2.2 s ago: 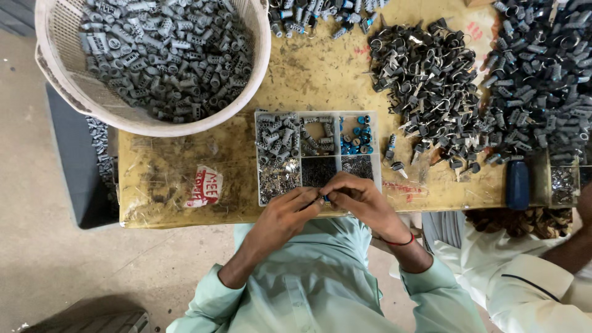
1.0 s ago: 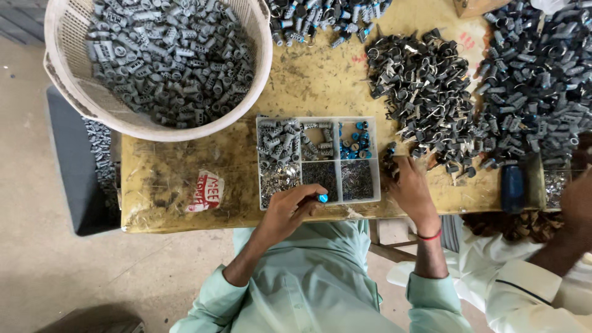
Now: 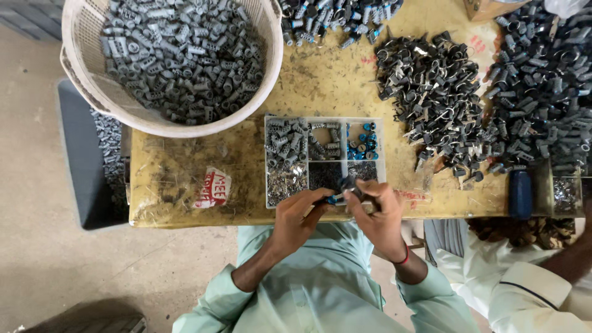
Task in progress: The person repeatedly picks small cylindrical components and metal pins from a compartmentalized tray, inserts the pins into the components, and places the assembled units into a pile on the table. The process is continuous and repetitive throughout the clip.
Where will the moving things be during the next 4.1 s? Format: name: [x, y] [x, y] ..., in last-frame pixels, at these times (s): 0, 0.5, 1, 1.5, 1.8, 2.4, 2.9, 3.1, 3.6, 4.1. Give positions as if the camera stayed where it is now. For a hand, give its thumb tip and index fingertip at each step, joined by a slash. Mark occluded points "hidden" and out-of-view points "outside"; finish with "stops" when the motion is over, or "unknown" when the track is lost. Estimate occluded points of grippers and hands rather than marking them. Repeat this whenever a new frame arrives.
blue-capped lock cylinder: [329, 199] [327, 204] [317, 205] [383, 256] hidden hidden hidden hidden hidden hidden
key pair with attached lock cylinder: [351, 188] [341, 204] [331, 203] [402, 251] hidden hidden hidden hidden hidden hidden
left hand: [327, 207]/[328, 193] [324, 209]/[324, 195] [312, 207]/[319, 202] [283, 189]/[290, 177] [234, 173]/[233, 163] [42, 217]/[37, 209] [173, 156]/[170, 147] [172, 144]/[169, 139] [174, 147]/[174, 149] [181, 151]/[182, 153]
right hand: [346, 196]/[360, 188] [329, 214]/[337, 190] [330, 210]/[324, 181] [391, 247]/[379, 245] [482, 49]/[470, 30] [505, 255]/[479, 248] [431, 243]/[406, 234] [391, 219]/[370, 212] [365, 159]/[336, 171] [357, 166]/[343, 174]

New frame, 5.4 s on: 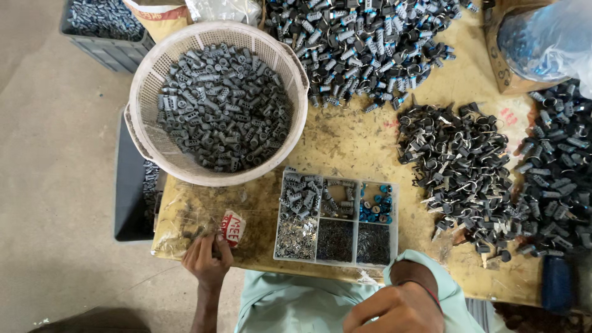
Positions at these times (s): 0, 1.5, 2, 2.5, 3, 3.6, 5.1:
blue keypad mobile phone: [555, 282] [500, 217] [469, 177] [558, 254] [565, 247] [584, 256] [584, 256]
left hand: [216, 234]/[216, 234] [199, 214]/[199, 213] [193, 213]/[194, 218] [200, 210]/[201, 210] [202, 206]/[204, 205] [246, 226]/[246, 216] [299, 218]/[302, 211]
right hand: outside [504, 232]/[516, 206] [460, 198]/[471, 160] [540, 248]/[573, 247] [548, 232]/outside [493, 232]/[481, 214] [330, 216]/[334, 209]

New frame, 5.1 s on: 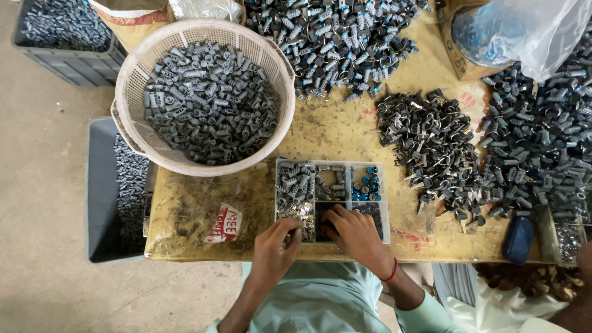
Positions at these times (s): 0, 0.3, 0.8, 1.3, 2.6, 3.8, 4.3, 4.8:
left hand: [300, 232]/[302, 225] [320, 225]/[322, 216] [320, 222]/[321, 217] [320, 223]/[321, 218] [323, 222]/[325, 219] [327, 228]/[328, 226] [327, 225]/[328, 223] [334, 224]/[338, 224]
right hand: [327, 226]/[329, 220] [329, 226]/[329, 216] [331, 222]/[331, 213] [333, 218]/[332, 213] [334, 220]/[339, 214] [368, 217]/[370, 210] [373, 205]/[378, 202] [346, 233]/[349, 229]

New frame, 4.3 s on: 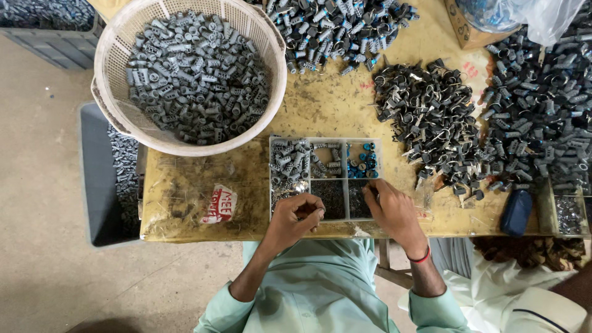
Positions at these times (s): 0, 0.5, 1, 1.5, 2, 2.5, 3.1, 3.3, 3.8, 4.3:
grey lock cylinder: hidden hidden hidden hidden hidden [337, 150] [336, 158] [333, 201] [330, 202] [327, 199]
right hand: [366, 191]/[371, 188] [338, 220]/[341, 216] [336, 220]/[338, 212] [335, 218]/[333, 212] [338, 208]/[335, 201] [342, 169]/[335, 159] [344, 169]/[340, 158] [334, 211]/[329, 194] [338, 203]/[329, 190] [341, 207]/[327, 192]

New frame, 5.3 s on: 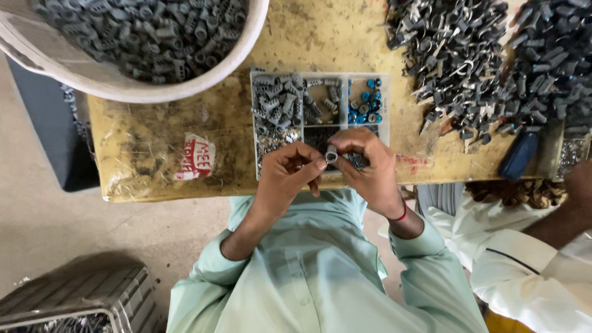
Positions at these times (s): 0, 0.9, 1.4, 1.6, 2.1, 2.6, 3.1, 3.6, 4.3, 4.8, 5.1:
grey lock cylinder: [331, 155] [322, 162] [320, 164] [319, 160] [324, 163] [318, 159] [329, 163] [321, 175] [317, 160] [316, 160] [330, 163]
small blue lock cap: hidden hidden hidden hidden [373, 96] [360, 124] [333, 159] [323, 174] [320, 160] [320, 160] [333, 163]
pair of black-headed keys: hidden hidden hidden hidden hidden hidden hidden hidden [414, 70] [482, 92] [368, 154]
left hand: [320, 163]/[320, 164] [315, 165]/[314, 168] [320, 170]/[319, 157] [317, 168]/[316, 153] [319, 169]/[323, 161] [312, 170]/[317, 163] [313, 183]/[326, 170] [319, 183]/[323, 153] [316, 166]/[320, 153] [318, 167]/[321, 152] [330, 173]/[333, 156]
right hand: [336, 158]/[335, 140] [345, 169]/[321, 152] [323, 177]/[321, 151] [360, 123]/[358, 110] [364, 100]/[367, 95] [364, 136]/[361, 121] [339, 158]/[334, 154] [333, 175]/[334, 162] [402, 68]/[410, 53] [487, 71]/[494, 77] [387, 158]/[374, 162]

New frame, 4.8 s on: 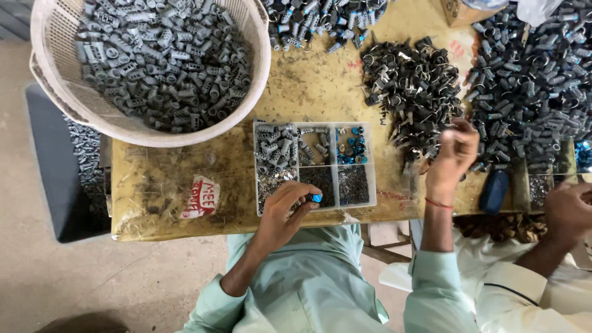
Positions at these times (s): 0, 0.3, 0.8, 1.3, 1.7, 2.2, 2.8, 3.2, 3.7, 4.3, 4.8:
grey lock cylinder: [313, 198] [326, 201] [328, 207] [383, 186] [381, 141] stops
small blue lock cap: [316, 198] [329, 201] [329, 208] [360, 174] [383, 148] stops
pair of black-headed keys: [450, 136] [359, 191] [343, 209] [383, 194] [385, 180] [389, 161] stops
left hand: [315, 205]/[317, 190] [326, 211]/[328, 194] [324, 215]/[329, 202] [331, 205]/[331, 177] [277, 200]/[277, 193] [281, 201]/[278, 192] [281, 200]/[280, 194] [301, 204]/[304, 198] [312, 197]/[313, 189] stops
right hand: [451, 119]/[457, 124] [377, 194]/[365, 198] [346, 213]/[338, 185] [389, 182]/[381, 182] [370, 175]/[357, 167] [320, 197]/[319, 185] [318, 192]/[321, 186] [323, 187]/[323, 176] [323, 195]/[323, 178] [327, 195]/[323, 174] [318, 198]/[316, 186]

